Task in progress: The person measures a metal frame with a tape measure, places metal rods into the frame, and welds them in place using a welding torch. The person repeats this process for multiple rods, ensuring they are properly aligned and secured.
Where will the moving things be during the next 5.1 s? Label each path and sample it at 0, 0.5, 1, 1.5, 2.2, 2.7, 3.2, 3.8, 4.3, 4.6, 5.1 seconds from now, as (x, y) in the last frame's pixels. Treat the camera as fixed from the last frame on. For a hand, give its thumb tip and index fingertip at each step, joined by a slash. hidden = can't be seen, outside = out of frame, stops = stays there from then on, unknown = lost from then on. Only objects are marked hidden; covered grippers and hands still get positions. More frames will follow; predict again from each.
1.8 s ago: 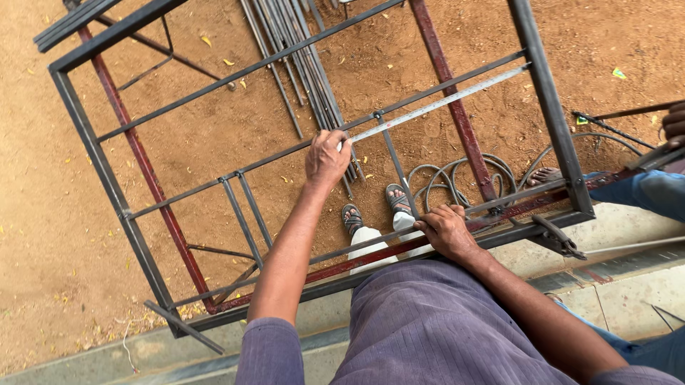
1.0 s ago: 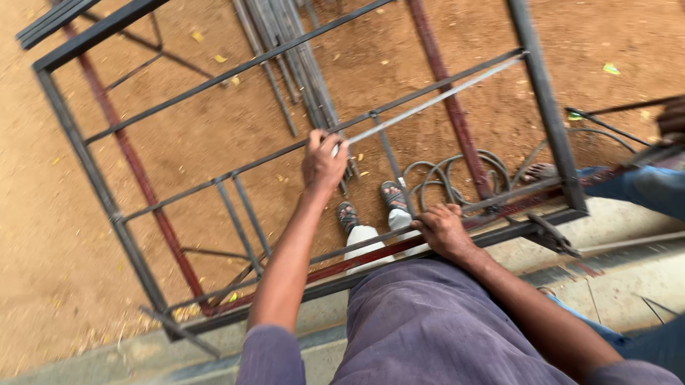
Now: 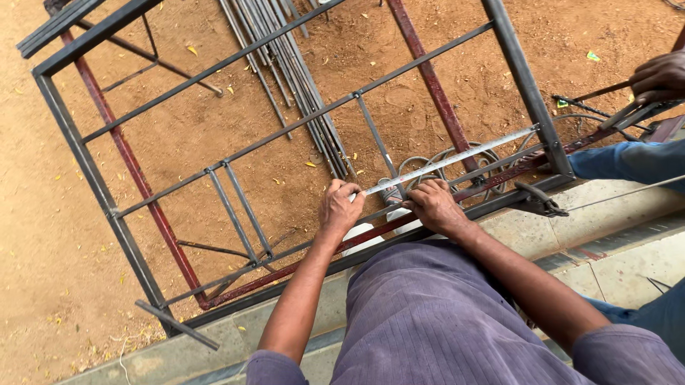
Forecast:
white and green tape measure: (352, 197) (356, 201) (357, 202) (358, 203) (333, 242) (322, 269) (312, 268) (310, 273) (302, 281) stops
left hand: (364, 195)/(360, 194) (366, 200)/(362, 199) (367, 202)/(363, 201) (367, 203)/(364, 202) (351, 241)/(331, 220) (339, 263)/(320, 247) (331, 263)/(308, 249) (331, 269)/(304, 255) (370, 181)/(370, 176) (402, 165)/(397, 177) (401, 164)/(393, 178)
right hand: (406, 206)/(409, 197) (408, 204)/(409, 193) (410, 202)/(409, 193) (409, 202)/(409, 193) (427, 193)/(422, 191) (428, 192)/(422, 187) (418, 192)/(412, 186) (415, 197)/(412, 190) (416, 198)/(413, 192) (416, 202)/(414, 197) (410, 200)/(415, 197)

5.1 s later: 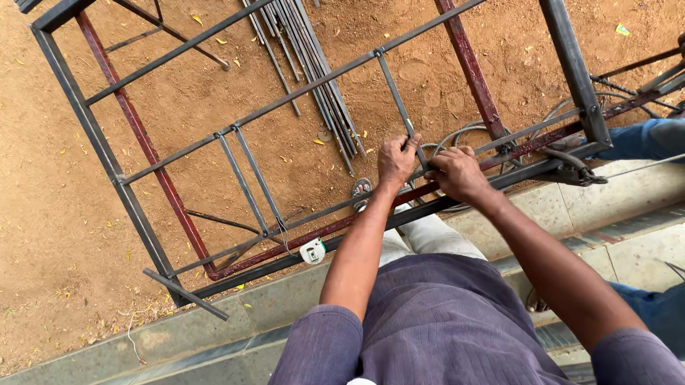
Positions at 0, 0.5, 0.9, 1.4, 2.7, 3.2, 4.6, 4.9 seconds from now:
black welding electrode holder: (570, 168) (570, 168) (570, 168) (570, 168) (558, 265) (506, 282) (497, 282) (495, 282)
right hand: (428, 173)/(433, 170) (426, 165)/(429, 165) (426, 167)/(428, 163) (481, 170)/(486, 169) (519, 278)/(583, 249) (475, 304)/(533, 251) (472, 304)/(520, 251) (470, 300)/(517, 246)

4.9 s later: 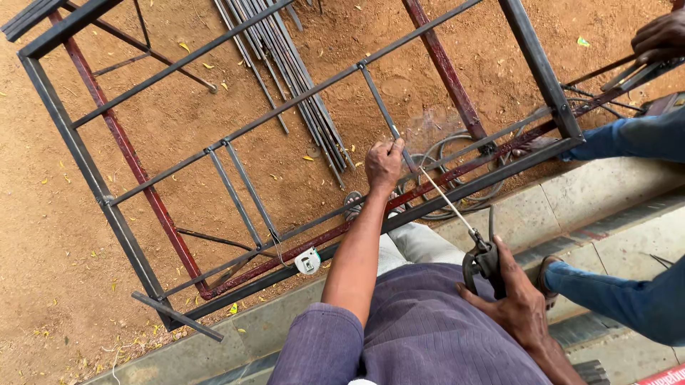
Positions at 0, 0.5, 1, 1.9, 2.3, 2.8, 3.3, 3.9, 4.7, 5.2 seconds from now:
black welding electrode holder: (483, 265) (481, 263) (481, 263) (493, 260) (527, 231) (550, 173) (548, 166) (556, 175) (540, 191) (540, 191)
left hand: (400, 141)/(398, 157) (401, 139)/(398, 157) (400, 140)/(398, 152) (401, 141)/(397, 153) (400, 139)/(397, 155) (400, 140)/(396, 149) (397, 139)/(394, 151) (400, 140)/(393, 151) (359, 180)/(355, 177) (369, 190)/(364, 187)
right hand: (461, 287)/(501, 230) (461, 291)/(498, 233) (460, 291)/(498, 232) (466, 282)/(515, 228) (491, 246)/(521, 231) (524, 172)/(546, 169) (519, 167)/(533, 169) (521, 172)/(533, 173) (494, 192)/(503, 189) (643, 65)/outside

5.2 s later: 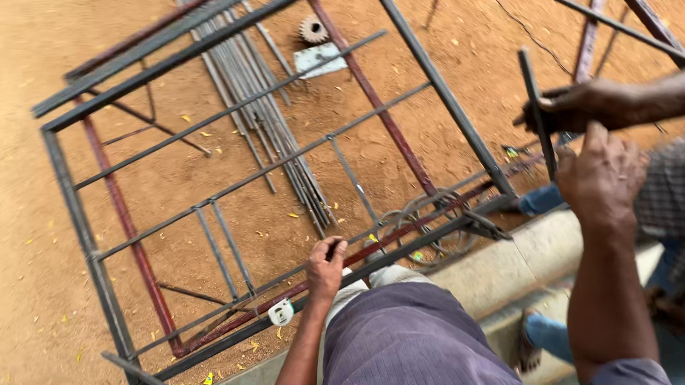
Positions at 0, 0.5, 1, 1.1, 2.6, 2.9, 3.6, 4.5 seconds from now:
white and green tape measure: (280, 312) (280, 312) (301, 319) (295, 312) (408, 240) (404, 237) (400, 238) (394, 239)
short metal rod: (537, 115) (532, 155) (344, 271) (317, 290) (320, 213) (324, 210) (328, 204) (330, 196)
left hand: (344, 243)/(340, 240) (344, 256)/(338, 253) (327, 318)/(304, 292) (321, 312)/(298, 289) (354, 225)/(348, 211) (353, 220)/(350, 209) (353, 211)/(351, 203) (357, 208)/(348, 199)
right hand: (562, 152)/(597, 131) (541, 165)/(557, 152) (410, 245)/(412, 230) (375, 262)/(376, 245) (420, 227)/(416, 223) (412, 225)/(410, 221) (405, 229)/(404, 224) (394, 231)/(393, 229)

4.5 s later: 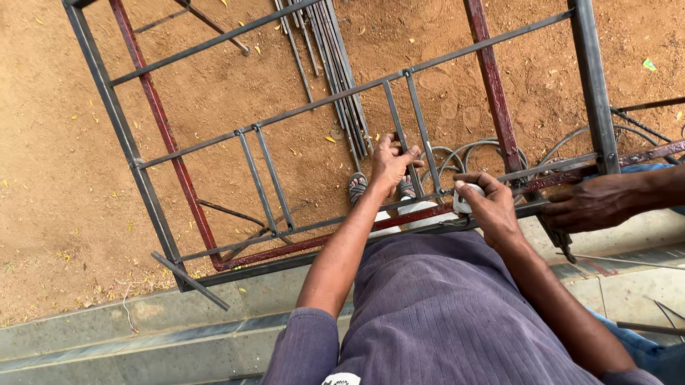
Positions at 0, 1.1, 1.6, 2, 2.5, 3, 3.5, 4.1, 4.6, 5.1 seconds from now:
white and green tape measure: (466, 198) (457, 202) (436, 216) (433, 216) hidden hidden hidden hidden (406, 250) (397, 299)
short metal rod: (402, 139) (402, 137) (401, 137) (400, 135) (400, 134) (397, 133) (394, 141) (452, 146) (432, 226) (420, 280)
left hand: (414, 148)/(403, 135) (414, 144)/(401, 132) (413, 143)/(400, 131) (413, 140)/(404, 127) (411, 140)/(403, 130) (408, 137)/(400, 127) (407, 138)/(398, 130) (446, 179)/(442, 170) (393, 236)/(402, 219) (384, 225)/(386, 212)
right hand: (458, 184)/(455, 180) (450, 186)/(451, 191) (425, 216)/(423, 198) (424, 219)/(425, 206) (425, 225)/(425, 211) (430, 224)/(427, 213) (431, 211)/(434, 204) (415, 200)/(424, 187) (410, 234)/(406, 233) (415, 280)/(405, 276)

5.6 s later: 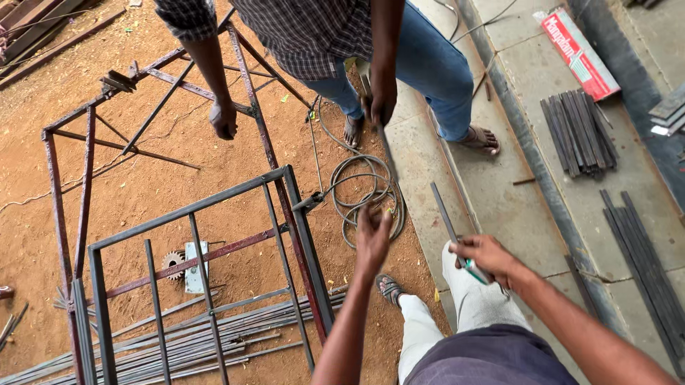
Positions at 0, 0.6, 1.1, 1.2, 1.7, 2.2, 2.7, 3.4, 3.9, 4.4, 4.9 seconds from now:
white and green tape measure: (475, 269) (459, 222) (504, 153) (506, 138) (459, 101) (426, 154) (404, 158) (398, 162) (385, 150) (318, 198) hidden
short metal rod: (449, 225) (423, 171) (458, 93) (458, 82) hidden hidden hidden hidden hidden hidden hidden
short metal rod: (383, 144) (320, 177) (301, 248) (303, 250) (319, 230) (315, 222) (308, 223) (309, 219) stops
left hand: (388, 213)/(369, 201) (352, 184)/(354, 176) (344, 231)/(335, 224) (343, 226)/(337, 221) (349, 207)/(345, 208) (346, 197)/(342, 198) (343, 199)/(338, 198) (345, 198)/(340, 196) (340, 197)/(344, 196) stops
right hand: (451, 247)/(450, 252) (431, 203)/(435, 206) (472, 127)/(469, 129) (475, 115)/(473, 116) (415, 82)/(411, 88) (397, 167)/(389, 159) (379, 172)/(374, 165) (376, 178)/(371, 170) (355, 155)/(363, 161) (307, 195)/(309, 201) (261, 168)/(296, 174)

